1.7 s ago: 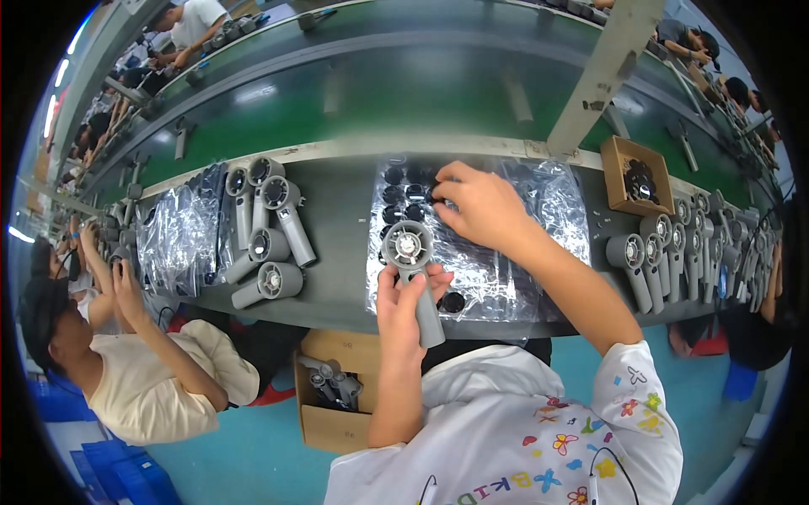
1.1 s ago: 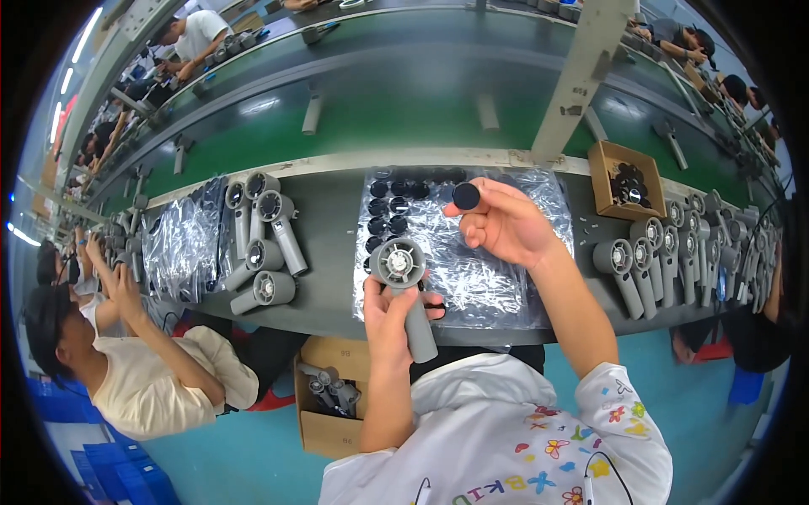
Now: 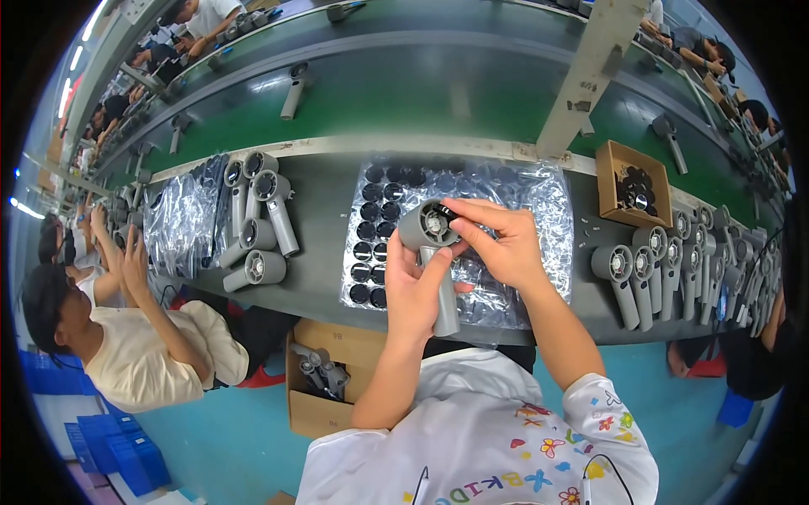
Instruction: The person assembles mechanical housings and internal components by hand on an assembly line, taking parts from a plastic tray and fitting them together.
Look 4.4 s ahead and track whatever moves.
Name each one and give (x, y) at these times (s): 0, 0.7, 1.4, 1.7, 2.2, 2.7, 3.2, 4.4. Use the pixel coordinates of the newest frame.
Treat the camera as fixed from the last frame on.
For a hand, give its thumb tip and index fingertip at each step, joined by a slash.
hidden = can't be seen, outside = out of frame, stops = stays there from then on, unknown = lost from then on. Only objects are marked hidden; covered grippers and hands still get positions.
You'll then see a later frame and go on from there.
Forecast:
gray handheld fan housing: (435, 252) (422, 255) (440, 271) (440, 265) (438, 286) (449, 296) (447, 289) (330, 91)
gray handheld fan housing: hidden hidden (532, 99) (532, 99) (532, 99) (532, 99) hidden (392, 92)
round black cap: (447, 212) (435, 228) (453, 274) (451, 266) (452, 269) (469, 283) (454, 271) (321, 72)
left hand: (448, 248)/(427, 215) (438, 255)/(412, 219) (448, 272)/(427, 231) (447, 270)/(428, 231) (419, 252)/(426, 230) (439, 262)/(447, 238) (433, 274)/(452, 231) (403, 62)/(379, 76)
right hand: (458, 224)/(448, 203) (457, 245)/(436, 235) (458, 266)/(439, 233) (461, 271)/(442, 225) (575, 240)/(582, 247) (579, 292)/(581, 308) (607, 255)/(595, 281) (545, 231)/(566, 258)

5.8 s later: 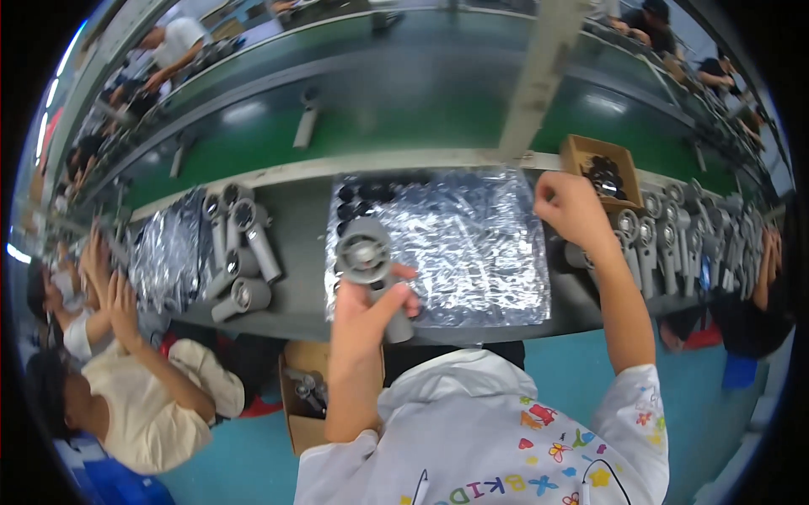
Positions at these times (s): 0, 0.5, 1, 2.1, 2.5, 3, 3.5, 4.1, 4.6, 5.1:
gray handheld fan housing: (372, 270) (401, 275) (374, 280) (328, 277) (343, 290) (414, 274) (417, 274) (404, 273) (400, 276) (406, 283)
round black cap: hidden hidden hidden (349, 201) (381, 203) (441, 237) (429, 243) (417, 246) (408, 254) (412, 270)
left hand: (402, 287)/(386, 256) (434, 291)/(403, 257) (416, 295)/(374, 260) (367, 284)/(344, 266) (364, 287)/(348, 274) (427, 273)/(403, 248) (439, 277)/(393, 240) (434, 275)/(383, 236) (430, 281)/(386, 239) (432, 286)/(401, 242)
right hand: (542, 205)/(548, 202) (436, 264)/(429, 256) (418, 279)/(409, 269) (374, 214)/(370, 206) (423, 190)/(404, 196) (452, 244)/(447, 225) (447, 255)/(439, 233) (438, 256)/(434, 231) (439, 270)/(425, 254) (459, 290)/(447, 250)

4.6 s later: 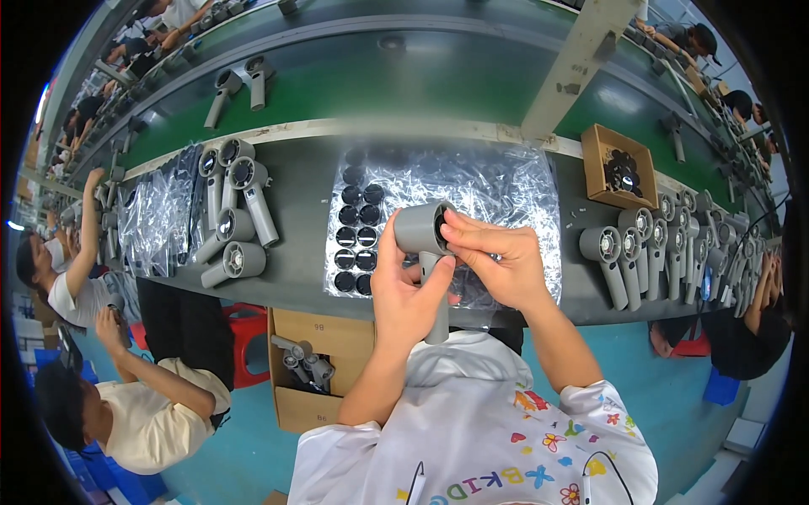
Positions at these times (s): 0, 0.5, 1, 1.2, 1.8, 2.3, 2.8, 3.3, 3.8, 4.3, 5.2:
gray handheld fan housing: (426, 250) (435, 258) (460, 279) (458, 268) (453, 281) (416, 92) (410, 55) stops
gray handheld fan housing: hidden hidden (367, 70) (367, 70) (367, 70) (342, 69) (331, 68) (305, 46) (381, 251) (434, 262) (456, 253)
round black cap: (444, 226) (450, 245) (465, 292) (465, 278) (454, 299) (435, 102) (423, 32) stops
left hand: (447, 258)/(403, 208) (450, 263)/(419, 213) (470, 308)/(438, 248) (466, 299)/(437, 244) (467, 316)/(448, 259) (436, 120)/(417, 92) (400, 45)/(356, 41) (313, 65)/(306, 66) (388, 263)/(378, 217) (436, 279)/(430, 274) (468, 275)/(445, 250)
right hand: (457, 247)/(445, 228) (479, 271)/(473, 226) (479, 295)/(466, 242) (477, 288)/(465, 232) (463, 327)/(470, 258) (543, 208)/(550, 197) (547, 211)/(548, 216) (617, 200)/(613, 192) (587, 209)/(584, 206) (552, 219)/(556, 213) (478, 263)/(473, 254)

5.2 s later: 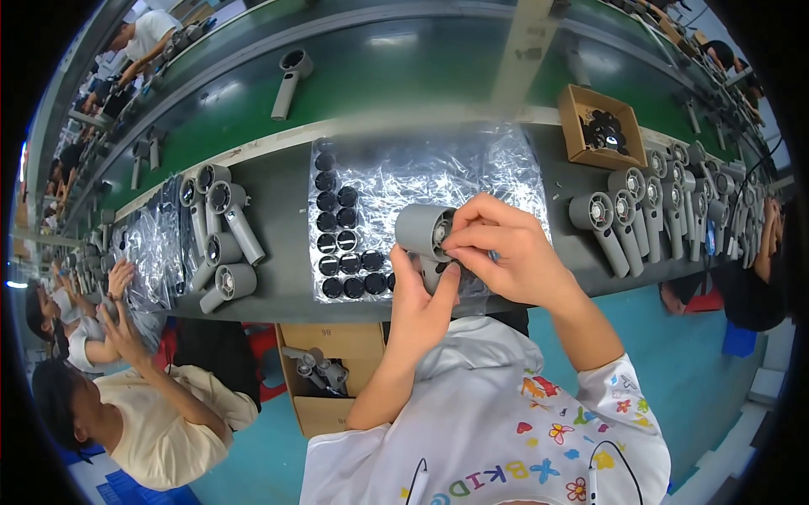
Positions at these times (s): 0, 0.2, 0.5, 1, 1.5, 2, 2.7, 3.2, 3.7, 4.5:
gray handheld fan housing: (427, 247) (420, 248) (405, 243) (387, 240) (390, 248) (426, 243) (431, 246) (425, 247) (422, 250) (445, 267)
round black cap: hidden hidden hidden hidden (433, 107) (451, 187) (441, 203) (430, 213) (429, 225) (450, 285)
left hand: (454, 264)/(427, 241) (448, 265)/(423, 241) (436, 262)/(408, 237) (409, 247)/(398, 228) (410, 244)/(397, 230) (443, 244)/(422, 216) (451, 247)/(429, 218) (447, 247)/(424, 218) (444, 254)/(422, 224) (454, 291)/(427, 241)
right hand: (459, 251)/(452, 243) (453, 253)/(445, 243) (442, 253)/(429, 244) (413, 172)/(396, 156) (454, 102)/(435, 110) (464, 197)/(451, 171) (455, 215)/(443, 189) (451, 226)/(435, 206) (456, 240)/(430, 225) (458, 282)/(441, 238)

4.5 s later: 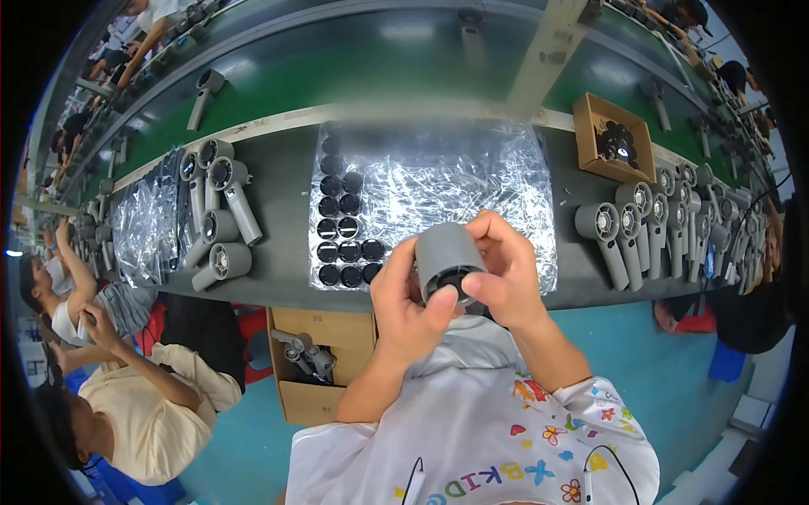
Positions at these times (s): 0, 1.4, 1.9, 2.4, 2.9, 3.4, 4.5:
gray handheld fan housing: (449, 265) (337, 61) (300, 63) stops
gray handheld fan housing: (602, 237) (591, 250) (560, 218) (409, 268) (445, 264) (447, 258) (422, 256)
round black cap: (454, 284) (349, 33) (293, 45) stops
left hand: (457, 290)/(432, 237) (339, 24)/(343, 45) (381, 63)/(355, 38) (363, 261)/(411, 223) (461, 266)/(455, 233) (467, 264)/(450, 230) (448, 262)/(426, 231)
right hand: (462, 282)/(447, 235) (598, 274)/(620, 260) (560, 258)/(584, 239) (563, 222)/(569, 212) (563, 207)/(567, 204) (498, 238)/(477, 223) (459, 266)/(421, 230)

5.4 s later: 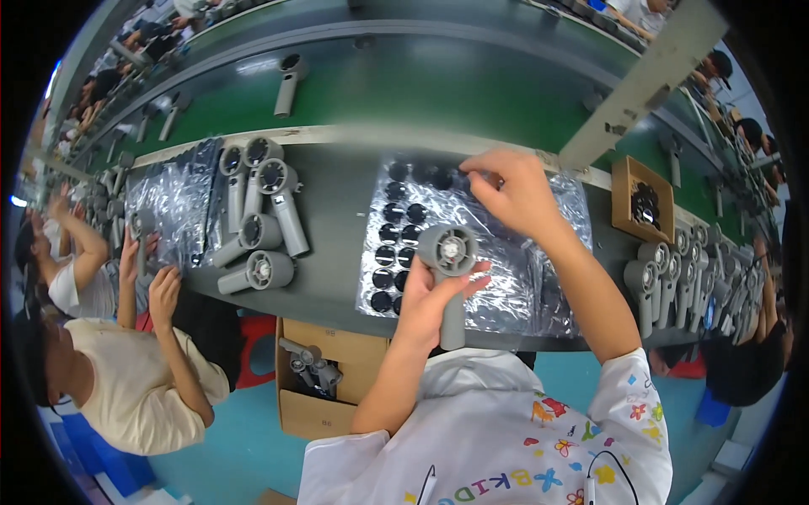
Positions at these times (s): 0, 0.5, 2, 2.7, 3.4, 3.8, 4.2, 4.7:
gray handheld fan housing: (449, 271) (451, 272) (494, 274) (487, 276) (489, 279) (489, 280) (490, 279) (507, 289)
round black cap: (465, 179) (506, 133) (521, 244) (504, 251) (507, 255) (509, 257) (514, 259) (523, 290)
left hand: (465, 276)/(453, 239) (467, 274)/(454, 239) (515, 276)/(492, 240) (512, 278)/(492, 244) (514, 283)/(494, 252) (515, 284)/(497, 252) (521, 285)/(496, 250) (518, 296)/(497, 250)
right hand: (479, 183)/(465, 164) (516, 130)/(503, 132) (528, 256)/(524, 231) (519, 275)/(508, 251) (528, 286)/(510, 258) (522, 278)/(516, 256) (526, 280)/(520, 260) (530, 290)/(527, 237)

